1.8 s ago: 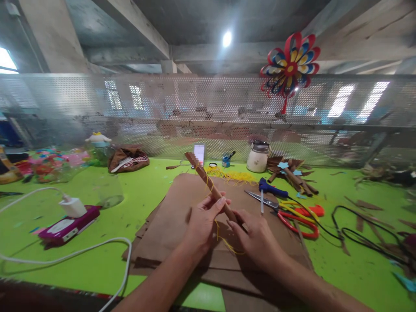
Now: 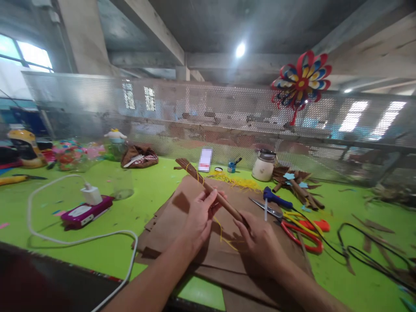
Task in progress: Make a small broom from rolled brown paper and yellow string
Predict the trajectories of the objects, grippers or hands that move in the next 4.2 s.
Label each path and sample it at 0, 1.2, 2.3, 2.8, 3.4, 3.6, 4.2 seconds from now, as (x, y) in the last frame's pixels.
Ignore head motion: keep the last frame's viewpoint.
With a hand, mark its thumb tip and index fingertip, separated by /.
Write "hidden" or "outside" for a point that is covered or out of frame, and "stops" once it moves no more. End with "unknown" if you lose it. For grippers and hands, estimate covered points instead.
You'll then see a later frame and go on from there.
rolled brown paper broom: (213, 192) (253, 200) (304, 154) (248, 161) (239, 173) (237, 176) (242, 180)
yellow string: (221, 232) (210, 219) (255, 141) (212, 151) (231, 158) (229, 155) (251, 170)
left hand: (216, 192)/(217, 189) (199, 174)/(201, 178) unknown
right hand: (240, 223)/(235, 217) (310, 220)/(304, 210) (345, 189)/(345, 182) (275, 200)/(273, 198) (235, 207)/(233, 207) (231, 212)/(228, 211) (250, 172)/(244, 174)

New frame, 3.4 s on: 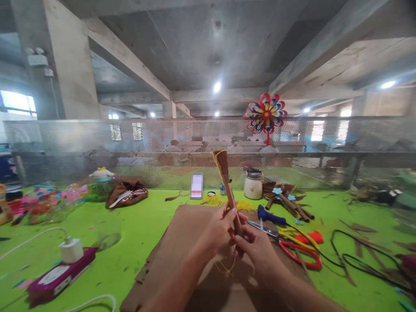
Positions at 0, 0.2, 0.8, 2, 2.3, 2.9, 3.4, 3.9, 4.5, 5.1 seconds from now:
rolled brown paper broom: (231, 199) (229, 202) (235, 205) (235, 210) (239, 212) (242, 216) (252, 220) (239, 217) (232, 205) (234, 203)
yellow string: (221, 186) (219, 183) (240, 195) (267, 192) (273, 187) (288, 199) (295, 172) (264, 204) (238, 202) (239, 203)
left hand: (237, 209)/(239, 204) (235, 211)/(237, 209) (234, 222)/(236, 220) (240, 222)/(242, 221) (243, 226)/(246, 224) (243, 231)/(250, 232) (249, 239)/(258, 242) (241, 225)/(249, 226) (236, 214)/(240, 213) (242, 217)/(245, 216)
right hand: (232, 236)/(230, 236) (229, 242)/(226, 241) (239, 197)/(235, 199) (277, 185)/(274, 187) (284, 182)/(282, 184) (302, 174)/(301, 176) (302, 167)/(304, 170) (274, 204)/(269, 208) (239, 249)/(237, 250) (241, 244)/(233, 229)

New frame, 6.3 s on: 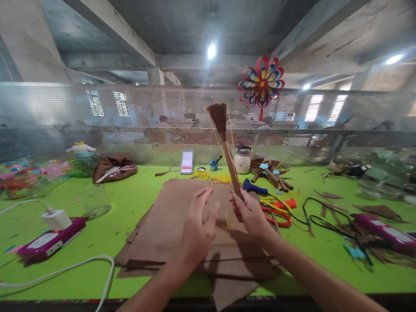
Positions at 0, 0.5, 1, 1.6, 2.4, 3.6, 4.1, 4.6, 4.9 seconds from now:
rolled brown paper broom: (230, 163) (201, 196) (208, 210) (213, 210) (208, 219) (209, 218) (212, 204) (208, 205) (203, 204)
yellow string: (234, 156) (241, 214) (245, 215) (249, 210) (264, 222) (264, 222) (245, 216) (244, 217) (239, 219)
small brown paper piece: hidden hidden hidden hidden (290, 260) (303, 270) (286, 256) hidden hidden
left hand: (217, 207)/(216, 191) (229, 181)/(225, 184) (233, 213)/(224, 219) (224, 215)/(221, 216) (223, 223)/(218, 225) (224, 222)/(218, 225) (219, 211)/(215, 214) (217, 210)/(215, 211) (211, 210)/(207, 211)
right hand: (234, 197)/(232, 201) (254, 206)/(251, 209) (259, 207)/(257, 211) (269, 204)/(267, 203) (304, 259)/(321, 268) (347, 295)/(330, 294) (303, 269)/(293, 268) (196, 300)/(198, 303) (175, 282)/(176, 282)

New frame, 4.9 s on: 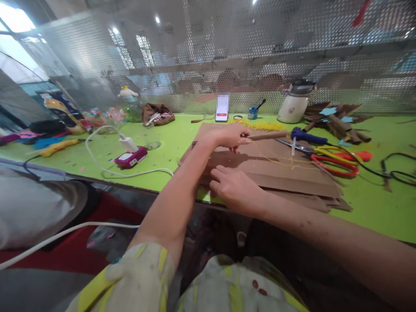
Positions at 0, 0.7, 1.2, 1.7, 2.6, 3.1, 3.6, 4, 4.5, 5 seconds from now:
rolled brown paper broom: (240, 139) (235, 148) (235, 151) (234, 154) (233, 149) (233, 152) (233, 153) (232, 153) (229, 147) (232, 151)
yellow string: (283, 154) (277, 158) (278, 161) (278, 161) (279, 161) (278, 160) (277, 160) (279, 158) (281, 155) (290, 160)
small brown paper piece: hidden (222, 208) (221, 215) (227, 220) (215, 199) (216, 197) (211, 199) (259, 177) (259, 161) (263, 158)
left hand: (250, 144)/(245, 146) (245, 152)/(242, 155) (245, 154)/(242, 155) (246, 154)/(244, 155) (245, 153)/(242, 156) (245, 154)/(241, 155) (245, 154)/(242, 154) (246, 152)/(242, 153) (244, 147)/(241, 150) (250, 154)/(246, 157)
right hand: (216, 191)/(217, 192) (238, 184)/(235, 185) (238, 205)/(231, 197) (251, 215)/(242, 213) (219, 202)/(220, 200) (232, 200)/(232, 204) (218, 201)/(225, 198) (285, 176)/(274, 176) (261, 184)/(257, 183) (251, 172)/(249, 173)

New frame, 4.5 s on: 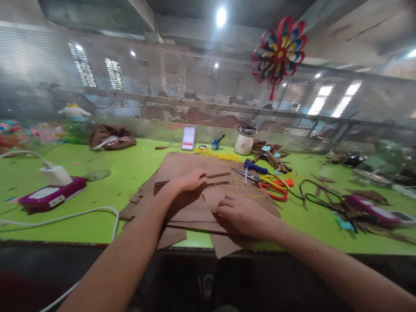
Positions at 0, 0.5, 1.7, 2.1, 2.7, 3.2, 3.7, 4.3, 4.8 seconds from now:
rolled brown paper broom: (194, 180) (197, 185) (205, 186) (201, 187) (207, 181) (205, 187) (208, 192) (205, 195) (205, 196)
yellow string: (239, 187) (246, 192) (257, 199) (254, 197) (257, 190) (254, 191) (258, 193) (264, 195) (265, 193)
small brown paper piece: (216, 198) (220, 195) (231, 199) (231, 199) (231, 199) (231, 199) (231, 199) (224, 200) (223, 192)
left hand: (208, 180)/(206, 182) (213, 187)/(210, 190) (217, 188)/(218, 189) (213, 188)/(213, 190) (216, 184)/(218, 184) (217, 192)/(216, 193) (220, 197)/(222, 193) (219, 200)/(222, 194) (217, 196)/(216, 197)
right hand: (222, 219)/(219, 218) (214, 206)/(213, 207) (232, 191)/(220, 178) (243, 193)/(234, 186) (233, 178)/(226, 187) (251, 192)/(252, 197) (248, 197)/(249, 194) (231, 210)/(226, 211) (228, 200)/(228, 203)

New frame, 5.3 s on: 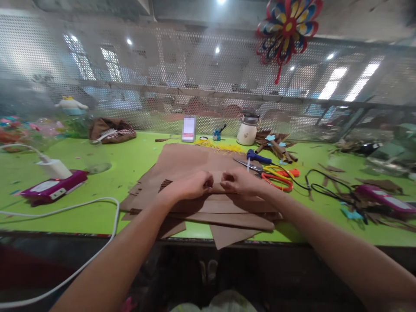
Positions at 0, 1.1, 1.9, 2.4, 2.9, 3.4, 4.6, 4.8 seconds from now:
small brown paper piece: (218, 183) (226, 183) (226, 188) (222, 189) stops
left hand: (211, 190)/(209, 189) (215, 193)/(214, 193) (216, 195)/(215, 195) (217, 195)/(216, 196) (212, 195)/(211, 183) (220, 194)/(219, 195) stops
right hand: (226, 185)/(228, 189) (236, 184)/(232, 185) (232, 196)/(230, 196) (231, 195)/(231, 198) (231, 196)/(231, 198) (228, 179)/(224, 177) (232, 190)/(231, 192) (234, 196)/(235, 199)

